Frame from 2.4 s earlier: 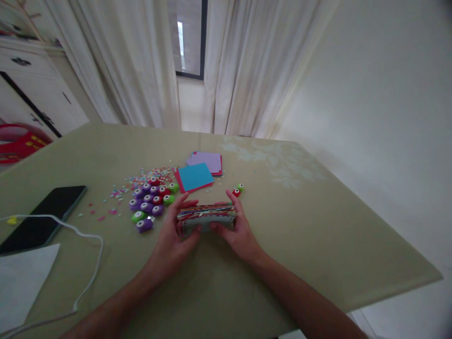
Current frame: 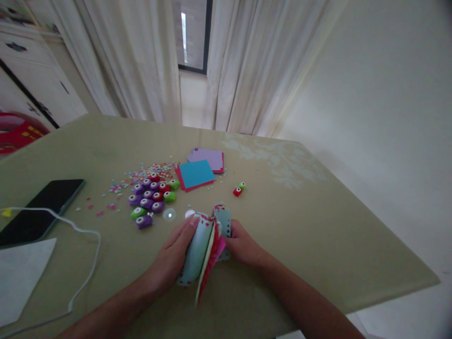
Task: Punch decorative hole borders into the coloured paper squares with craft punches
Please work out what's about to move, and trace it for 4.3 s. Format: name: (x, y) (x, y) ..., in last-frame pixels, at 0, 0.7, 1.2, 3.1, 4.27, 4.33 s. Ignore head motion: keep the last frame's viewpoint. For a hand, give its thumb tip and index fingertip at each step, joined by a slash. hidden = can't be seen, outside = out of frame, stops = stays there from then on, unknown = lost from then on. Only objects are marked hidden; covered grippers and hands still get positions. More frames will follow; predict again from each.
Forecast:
stack of punched paper squares: (207, 249) (207, 252) (212, 221) (288, 177) (290, 180) (290, 180)
left hand: (196, 219)/(205, 226) (201, 245)/(204, 236) (201, 244)/(209, 216) (204, 221)/(209, 219) (206, 226)/(213, 227) (206, 225)/(213, 227)
right hand: (209, 238)/(203, 238) (209, 239)/(211, 240) (218, 222)/(217, 216) (297, 171)/(305, 171) (198, 180)/(205, 174) (199, 178)/(205, 172)

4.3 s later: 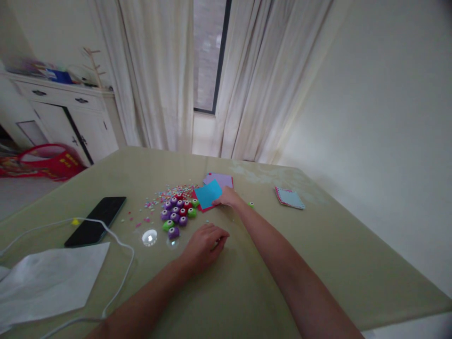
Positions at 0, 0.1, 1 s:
blue paper square: (209, 194) (209, 193) (222, 183)
right hand: (212, 201)/(218, 196) (212, 199)/(218, 194) (233, 177)/(232, 177)

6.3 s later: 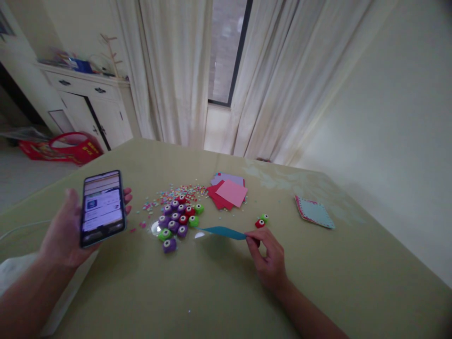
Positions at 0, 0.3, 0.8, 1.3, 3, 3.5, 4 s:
smartphone: (103, 208) (109, 208) (111, 208) (113, 206) (111, 216) (109, 217) (107, 219)
left hand: (84, 195)/(119, 186) (113, 207)/(125, 190) (123, 210)/(128, 193) (116, 214)/(126, 189) (100, 199)/(120, 191) (93, 197)/(112, 192) (88, 191)/(88, 200)

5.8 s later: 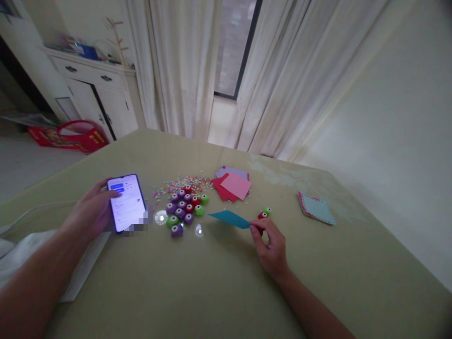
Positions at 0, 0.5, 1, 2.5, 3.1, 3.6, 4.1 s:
blue paper square: (230, 219) (230, 220) (229, 219) (230, 219) (230, 218) (234, 214) (248, 255)
right hand: (253, 226)/(250, 226) (253, 227)/(249, 226) (253, 226)/(250, 226) (253, 227)/(250, 225) (253, 225)/(250, 226) (259, 226)/(255, 226) (273, 269)/(271, 258)

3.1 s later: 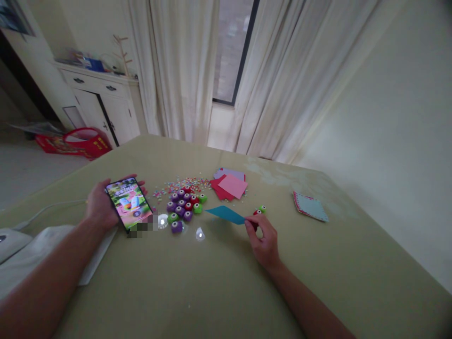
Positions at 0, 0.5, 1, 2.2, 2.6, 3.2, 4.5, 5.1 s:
blue paper square: (226, 215) (230, 211) (244, 250) (234, 238) (237, 233) (239, 238) (224, 215) (217, 205)
smartphone: (129, 204) (132, 195) (127, 196) stops
purple craft punch: hidden hidden (188, 215) (188, 215) (187, 215) (252, 209) (249, 227) (251, 229)
left hand: (112, 181)/(136, 177) (131, 155)/(133, 155) (171, 170)/(168, 165) (149, 209)/(142, 207) (147, 199)/(147, 200) (235, 240)/(235, 221) (220, 217)/(211, 194) (204, 205)/(210, 204)
right hand: (247, 221)/(244, 222) (253, 222)/(249, 222) (267, 262)/(265, 252) (238, 237)/(232, 226) (186, 223)/(186, 212) (250, 208)/(247, 201) (246, 228)/(243, 222) (244, 231)/(243, 226)

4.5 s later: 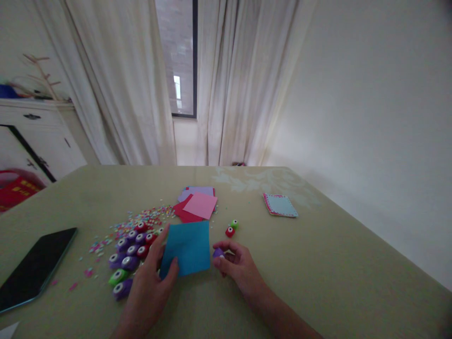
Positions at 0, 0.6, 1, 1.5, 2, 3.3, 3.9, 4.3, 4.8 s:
blue paper square: (187, 249) (179, 237) (190, 239) (196, 239) (197, 238) (198, 241) stops
purple craft punch: (219, 254) (220, 257) (212, 270) (211, 271) (213, 270) (213, 267) (210, 273) stops
left hand: (182, 254)/(169, 226) (161, 244)/(172, 238) (184, 253)/(178, 272) (192, 260)/(188, 266) (193, 258)/(190, 264) (197, 266)/(195, 276) (198, 264)/(196, 275) stops
right hand: (212, 259)/(213, 249) (210, 265)/(212, 254) (201, 285)/(204, 267) (201, 285)/(202, 267) (199, 291)/(202, 269) (208, 271)/(209, 268) (203, 274)/(206, 282) (203, 271)/(203, 280) (202, 271)/(201, 284)

